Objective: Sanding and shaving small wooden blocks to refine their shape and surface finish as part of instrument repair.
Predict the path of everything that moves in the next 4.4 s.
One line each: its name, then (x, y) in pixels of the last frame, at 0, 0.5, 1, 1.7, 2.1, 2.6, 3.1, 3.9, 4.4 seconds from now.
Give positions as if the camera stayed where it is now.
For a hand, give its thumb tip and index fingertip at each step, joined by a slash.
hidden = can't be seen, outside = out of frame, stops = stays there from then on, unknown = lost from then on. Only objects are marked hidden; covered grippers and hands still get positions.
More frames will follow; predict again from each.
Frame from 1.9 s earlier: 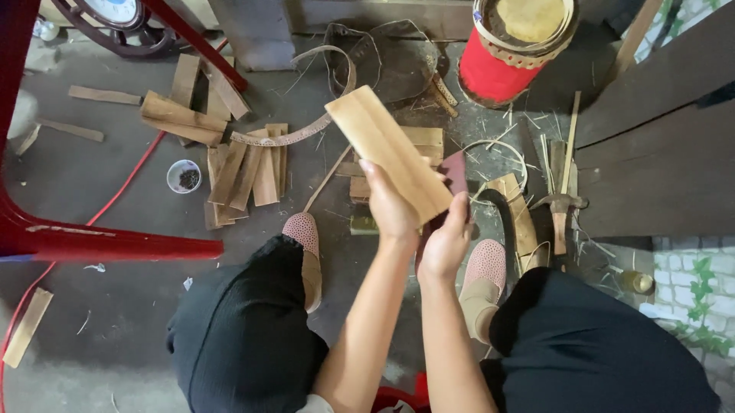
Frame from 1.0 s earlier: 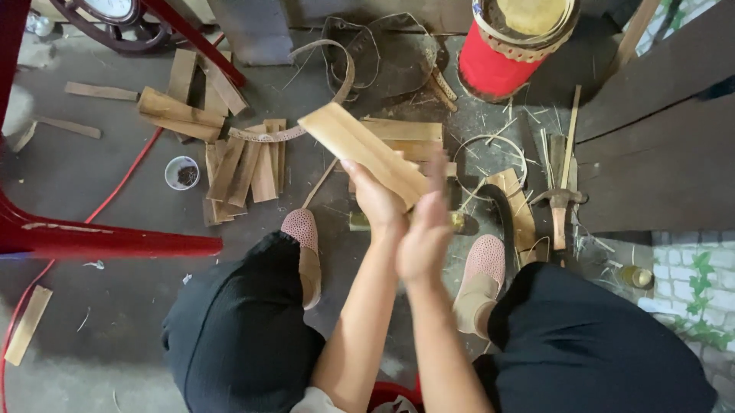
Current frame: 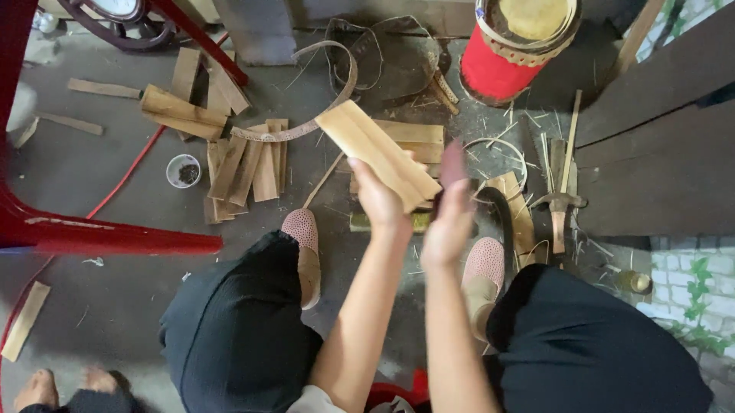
flat light wooden slat: (378, 156) (363, 150) (361, 140) (341, 145) (350, 147) (334, 157) (344, 172) (344, 170) (344, 177)
maroon sandpaper piece: (452, 172) (416, 181) (420, 191) (419, 182) (434, 175) (427, 176) (431, 173) (430, 177) (427, 180)
left hand: (353, 148)/(388, 146) (346, 142)/(374, 146) (368, 140)/(358, 139) (350, 144)/(318, 147) (381, 147)/(351, 125) (314, 149)/(336, 120) (334, 164)/(349, 140) (346, 162)/(352, 143) (339, 168)/(349, 151)
right hand: (463, 185)/(456, 157) (412, 190)/(410, 153) (444, 181)/(430, 154) (421, 193)/(421, 174) (441, 176)/(455, 149) (464, 172)/(449, 142) (453, 181)/(447, 146) (447, 187)/(442, 155) (445, 181)/(430, 157)

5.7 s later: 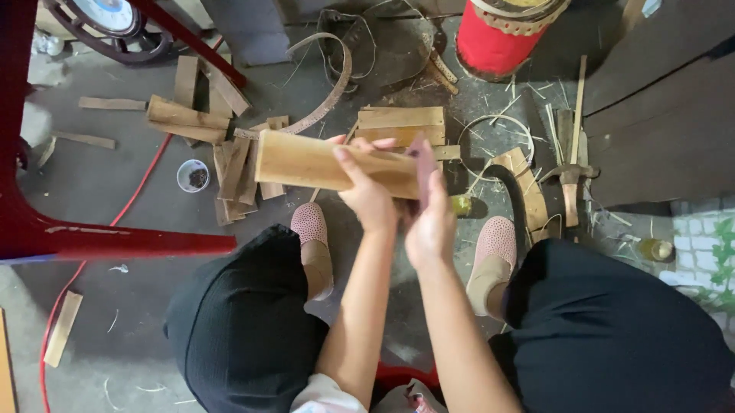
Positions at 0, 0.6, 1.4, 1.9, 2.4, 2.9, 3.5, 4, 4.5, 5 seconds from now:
flat light wooden slat: (338, 164) (337, 165) (324, 166) (348, 169) (320, 160) (306, 161) (340, 170) (335, 175) (330, 163) (320, 144)
maroon sandpaper piece: (424, 170) (425, 174) (433, 170) (426, 160) (402, 166) (388, 180) (423, 175) (441, 172) (423, 179) (375, 194)
left hand: (335, 149)/(342, 135) (335, 149)/(343, 135) (296, 150)/(320, 137) (333, 154)/(349, 143) (311, 146)/(324, 132) (298, 145)/(312, 134) (322, 152)/(341, 143) (325, 158)/(340, 151) (310, 148)/(338, 135) (305, 140)/(329, 144)
right hand: (436, 162)/(424, 141) (439, 171)/(428, 166) (460, 167)/(449, 166) (430, 163)/(415, 155) (407, 173)/(400, 144) (388, 202)/(390, 168) (420, 175)/(428, 150) (453, 181)/(456, 175) (440, 170)/(428, 161) (368, 198)/(368, 169)

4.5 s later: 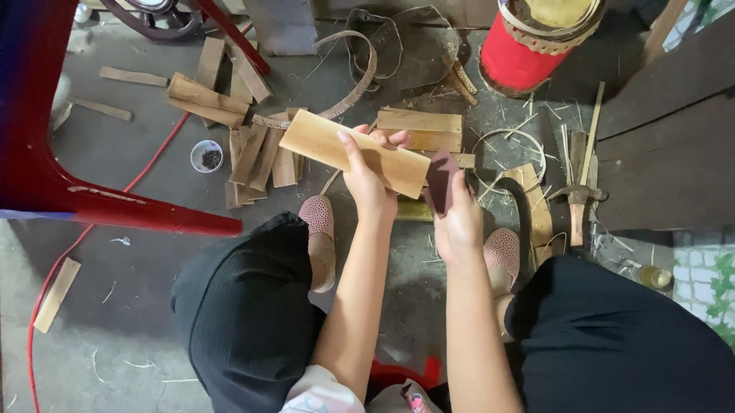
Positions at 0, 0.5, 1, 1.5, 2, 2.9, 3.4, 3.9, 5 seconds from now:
flat light wooden slat: (355, 154) (346, 135) (395, 153) (394, 148) (403, 142) (403, 140) (358, 164) (361, 163) (366, 167)
maroon sandpaper piece: (442, 180) (397, 188) (429, 177) (440, 177) (451, 177) (467, 191) (437, 172) stops
left hand: (339, 136)/(365, 127) (333, 128)/(353, 136) (383, 144)/(383, 153) (376, 140)/(380, 144) (413, 173)/(385, 141) (372, 127)/(295, 129) (306, 148)/(343, 126) (308, 151)/(353, 139) (312, 156)/(356, 147)
right hand: (461, 172)/(448, 163) (390, 191)/(392, 163) (437, 181)/(431, 180) (416, 192)/(418, 191) (458, 175)/(450, 165) (455, 167)/(456, 163) (462, 173)/(448, 162) (466, 173)/(447, 147) (457, 174)/(446, 145)

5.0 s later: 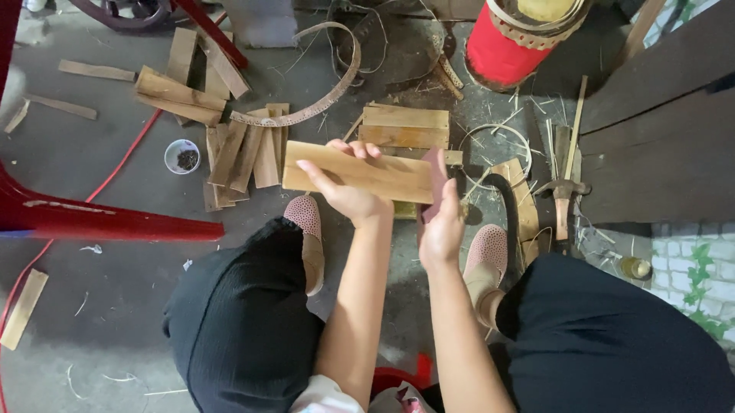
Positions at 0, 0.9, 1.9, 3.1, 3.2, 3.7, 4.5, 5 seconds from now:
flat light wooden slat: (358, 172) (354, 169) (349, 166) (341, 166) (343, 168) (368, 173) (362, 172) (372, 170)
maroon sandpaper piece: (435, 180) (429, 179) (445, 181) (414, 176) (419, 176) (442, 176) (438, 180) (444, 176)
left hand: (299, 162)/(347, 151) (295, 162)/(343, 148) (284, 152)/(332, 139) (278, 158)/(330, 143) (281, 155)/(326, 144) (303, 144)/(352, 141) (297, 155)/(348, 146) (313, 151)/(362, 140)
right hand: (452, 177)/(440, 146) (441, 181)/(425, 149) (470, 184)/(457, 174) (431, 189)/(415, 161) (431, 189)/(419, 156) (468, 177)/(450, 173) (463, 180)/(450, 173) (468, 172)/(455, 167)

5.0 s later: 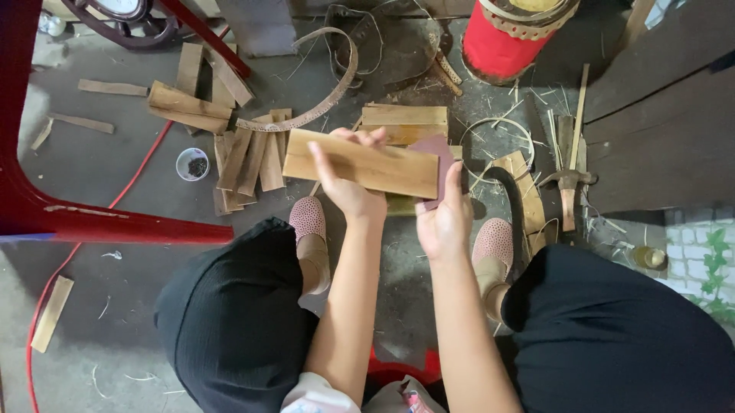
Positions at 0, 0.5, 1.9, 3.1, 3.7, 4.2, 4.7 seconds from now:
flat light wooden slat: (362, 164) (378, 168) (386, 187) (418, 221) (423, 232) (424, 231) (425, 226)
maroon sandpaper piece: (435, 168) (448, 162) (441, 176) (474, 175) (449, 186) (443, 180) (444, 179)
left hand: (304, 147)/(351, 135) (392, 160)/(405, 178) (396, 177)/(397, 162) (377, 189)/(402, 202) (421, 218)/(414, 233) (424, 224)/(413, 232) (428, 229)/(416, 238)
right hand: (458, 163)/(447, 159) (475, 159)/(455, 147) (465, 176)/(442, 176) (465, 180)/(476, 159) (465, 177)/(452, 171) (460, 186)/(453, 171) (462, 184)/(459, 169)

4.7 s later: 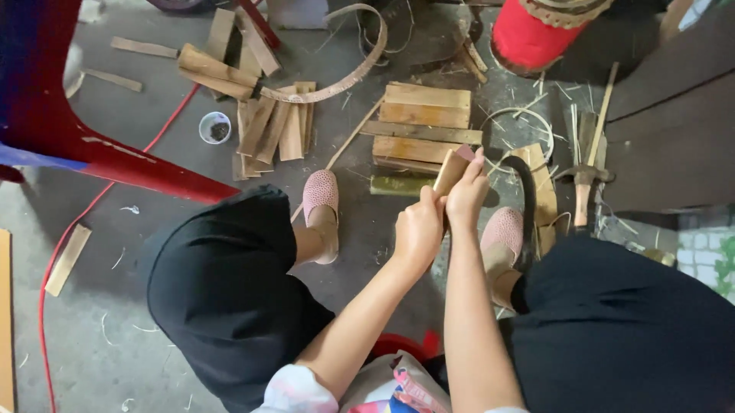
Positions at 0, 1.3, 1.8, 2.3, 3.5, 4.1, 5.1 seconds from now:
flat light wooden slat: (442, 197) (430, 217) (394, 30) (283, 161) (275, 193) (282, 154) (282, 154)
maroon sandpaper piece: (464, 155) (461, 163) hidden hidden (504, 210) (553, 122) (510, 125)
left hand: (445, 199)/(432, 209) (432, 201)/(423, 210) (389, 40)/(385, 40) (285, 147)/(283, 159) (312, 194)/(305, 195) (324, 135)/(343, 137) (283, 118)/(257, 105)
right hand: (482, 159)/(480, 147) (460, 170)/(461, 149) outside (550, 211)/(541, 220) (528, 222)/(526, 205) (568, 120)/(570, 117) unknown

